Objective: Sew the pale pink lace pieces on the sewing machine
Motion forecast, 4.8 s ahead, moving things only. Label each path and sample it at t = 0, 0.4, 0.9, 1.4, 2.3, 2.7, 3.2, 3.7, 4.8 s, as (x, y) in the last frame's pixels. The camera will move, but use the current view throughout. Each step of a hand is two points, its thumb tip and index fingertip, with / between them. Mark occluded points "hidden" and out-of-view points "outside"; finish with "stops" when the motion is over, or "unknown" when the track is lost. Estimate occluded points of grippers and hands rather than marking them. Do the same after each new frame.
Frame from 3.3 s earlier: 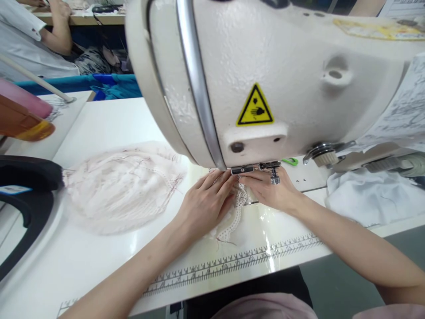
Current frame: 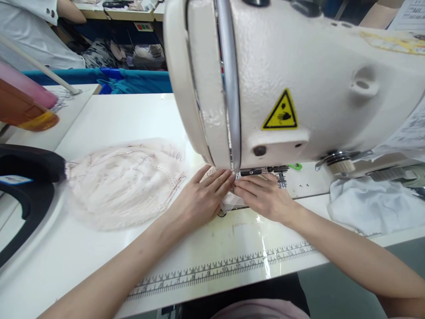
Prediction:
pale pink lace piece: (230, 193) (232, 190) (234, 188) (230, 182) (229, 183) (228, 186) (225, 185) (231, 193) (232, 194)
left hand: (221, 194)/(236, 179) (224, 195)/(236, 177) (231, 195)/(239, 179) (233, 193)/(240, 177) (227, 192)/(229, 189) (231, 199)/(224, 202) (231, 202)/(223, 213) (233, 207)/(239, 179) (232, 203)/(242, 181)
right hand: (245, 189)/(236, 191) (250, 186)/(240, 190) (251, 184)/(246, 185) (252, 180)/(246, 180) (246, 189)/(240, 193) (240, 206)/(240, 204) (244, 209)/(242, 208) (244, 207)/(238, 210) (245, 202)/(238, 208)

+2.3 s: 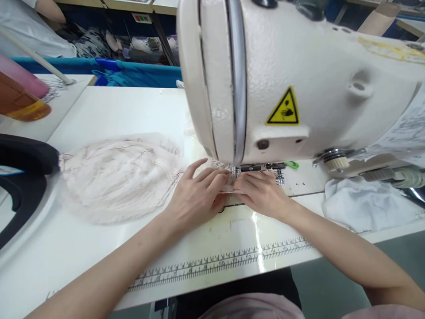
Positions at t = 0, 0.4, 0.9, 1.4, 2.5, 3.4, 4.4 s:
pale pink lace piece: (227, 179) (227, 182) (223, 181) (229, 189) (230, 190) (230, 189) (228, 179)
left hand: (226, 188)/(228, 185) (229, 195)/(222, 198) (229, 198)/(221, 209) (231, 203)/(237, 176) (230, 199)/(240, 178) (231, 198)/(242, 175) (230, 188)/(232, 183)
right hand: (244, 185)/(238, 190) (238, 202)/(238, 200) (242, 205)/(240, 204) (241, 203)/(235, 206) (243, 198)/(235, 204) (252, 181)/(249, 187) (241, 186)/(232, 190)

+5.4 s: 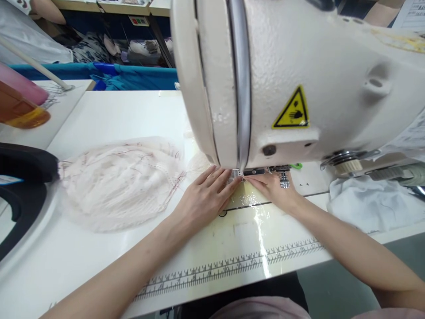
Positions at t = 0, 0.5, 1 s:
pale pink lace piece: (216, 171) (211, 168) (206, 167)
right hand: (250, 178)/(240, 178) (250, 179)/(244, 170) (244, 187)/(240, 180)

